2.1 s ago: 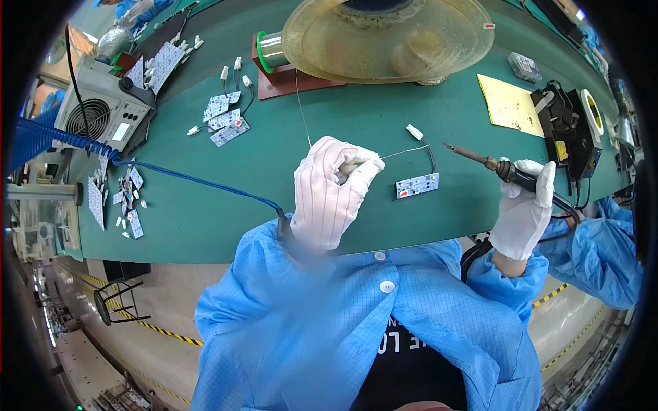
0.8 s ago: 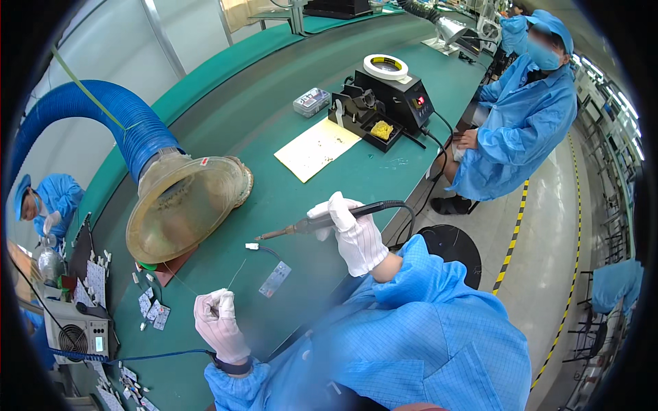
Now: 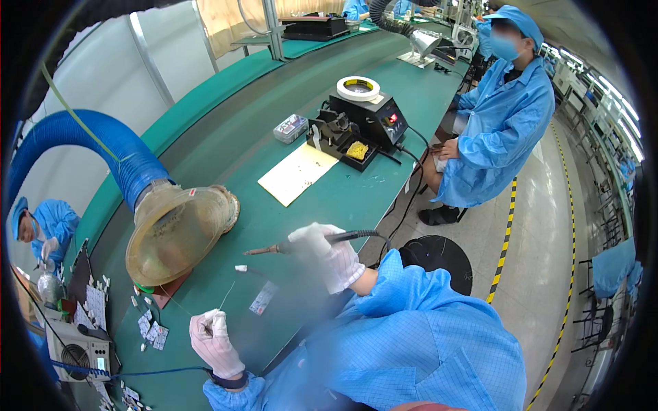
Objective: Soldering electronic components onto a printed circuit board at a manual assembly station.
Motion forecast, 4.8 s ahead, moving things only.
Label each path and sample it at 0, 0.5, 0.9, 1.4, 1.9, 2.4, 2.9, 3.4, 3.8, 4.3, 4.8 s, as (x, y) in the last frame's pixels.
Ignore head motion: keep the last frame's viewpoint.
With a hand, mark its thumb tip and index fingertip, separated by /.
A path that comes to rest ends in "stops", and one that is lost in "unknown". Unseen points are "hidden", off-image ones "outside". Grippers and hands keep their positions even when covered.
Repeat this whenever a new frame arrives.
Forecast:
soldering iron with black handle: (298, 245) (321, 249) (321, 250) (323, 249) (324, 249) (332, 244) (329, 247) (332, 252) (328, 254) (322, 249) (291, 260)
right hand: (302, 245)/(292, 243) (317, 261)/(307, 249) (322, 271)/(313, 251) unknown

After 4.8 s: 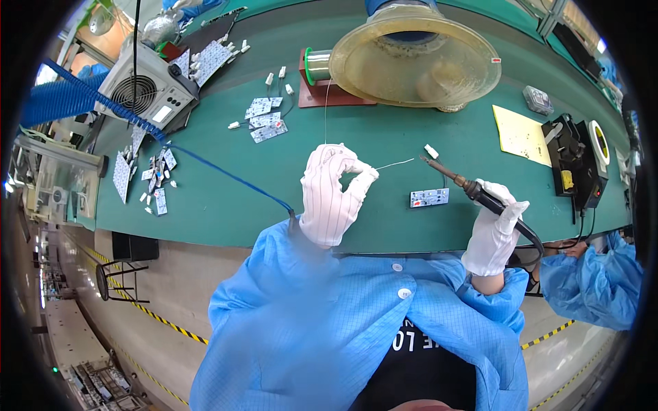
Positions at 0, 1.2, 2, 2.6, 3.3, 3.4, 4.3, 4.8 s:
soldering iron with black handle: (483, 196) (481, 194) (556, 189) (554, 186) (553, 185) (553, 185) (550, 210) (486, 250)
thin silver solder wire: (377, 170) (377, 169) (375, 178) (375, 179) (375, 180) (375, 179) (384, 182) (418, 222)
left hand: (369, 174)/(366, 172) (370, 177)/(366, 175) (367, 183)/(364, 178) (367, 185)/(363, 180) (367, 185)/(363, 180) (367, 185)/(363, 180) (372, 186)/(371, 180) (407, 220)/(403, 215)
right hand: (525, 204)/(483, 188) (523, 202)/(485, 185) (568, 194)/(562, 189) (566, 186)/(558, 184) (566, 185)/(558, 182) (566, 185)/(558, 181) (569, 221)/(554, 207) (499, 288)/(496, 254)

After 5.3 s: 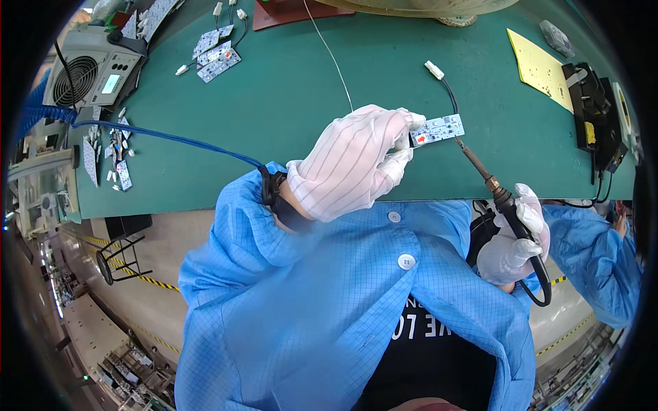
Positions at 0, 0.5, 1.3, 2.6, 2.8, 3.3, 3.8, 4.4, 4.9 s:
soldering iron with black handle: (505, 202) (489, 194) (485, 192) (484, 192) (483, 192) (484, 193) (488, 191) stops
left hand: (400, 158)/(394, 148) (397, 155)/(392, 145) (398, 149)/(420, 126) (401, 149)/(402, 134) (401, 153)/(400, 137) (402, 150)/(415, 127) (402, 150)/(414, 128) (399, 150)/(409, 122) (406, 152)/(403, 140)
right hand: (528, 254)/(517, 205) (518, 235)/(504, 192) (508, 239)/(499, 191) (494, 241)/(496, 201) (495, 241)/(496, 199) (496, 242)/(497, 201) (510, 238)/(501, 193) (512, 240)/(502, 188) (514, 230)/(506, 189)

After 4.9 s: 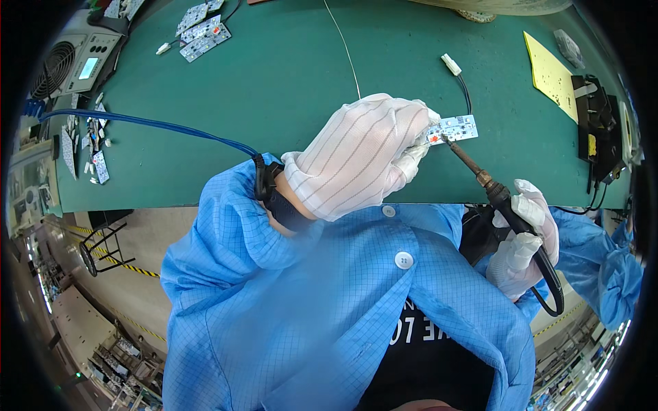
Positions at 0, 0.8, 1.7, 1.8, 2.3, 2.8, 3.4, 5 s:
soldering iron with black handle: (500, 196) (501, 196) (506, 190) (508, 189) (510, 190) stops
left hand: (415, 150)/(414, 138) (412, 147)/(424, 127) (411, 147)/(410, 137) (412, 146)/(409, 137) (413, 145)/(415, 134) (414, 145)/(421, 130) (415, 147)/(408, 141) (415, 154)/(421, 135)
right hand: (523, 245)/(516, 199) (525, 243)/(516, 197) (536, 225)/(523, 185) (537, 224)/(524, 184) (541, 225)/(526, 187) (546, 230)/(525, 191) (556, 231)/(532, 190) (556, 229)/(532, 185)

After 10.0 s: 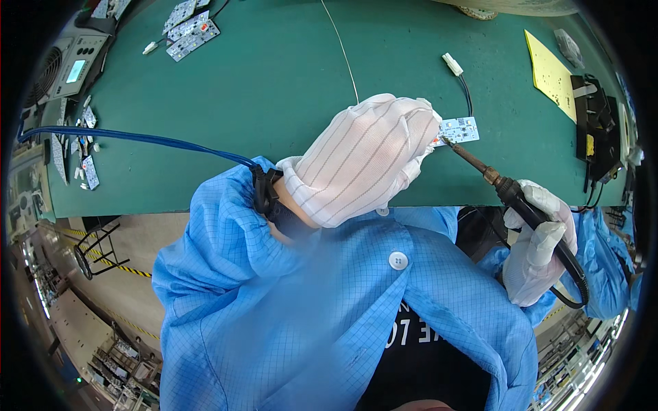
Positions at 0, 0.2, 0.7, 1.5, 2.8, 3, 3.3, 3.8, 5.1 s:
soldering iron with black handle: (510, 193) (510, 193) (511, 191) (543, 194) (560, 142) (558, 145) (559, 141) (562, 141) (516, 159)
thin silver solder wire: (357, 98) (357, 98) (357, 96) (357, 97) (341, 76) stops
small circuit board with white plug lead: (453, 132) (453, 132) (454, 132) (455, 133) (507, 220) (316, 52) (190, 27) stops
small circuit board with white plug lead: (89, 173) (89, 173) (89, 173) (89, 173) (89, 173) (89, 173) (89, 173) (94, 166) (422, 223)
left hand: (415, 152)/(417, 135) (414, 153)/(416, 135) (413, 152)/(415, 135) (410, 156)/(417, 134) (481, 198)/(503, 159) (253, 95)/(234, 71) (187, 94)/(158, 53) (105, 166)/(94, 174) (397, 249)/(384, 203)
right hand: (558, 231)/(527, 186) (556, 231)/(526, 186) (551, 229)/(529, 187) (591, 216)/(563, 184) (567, 170)/(561, 144) (568, 176)/(559, 149) (572, 173)/(563, 144) (577, 170)/(568, 148) (452, 221)/(517, 192)

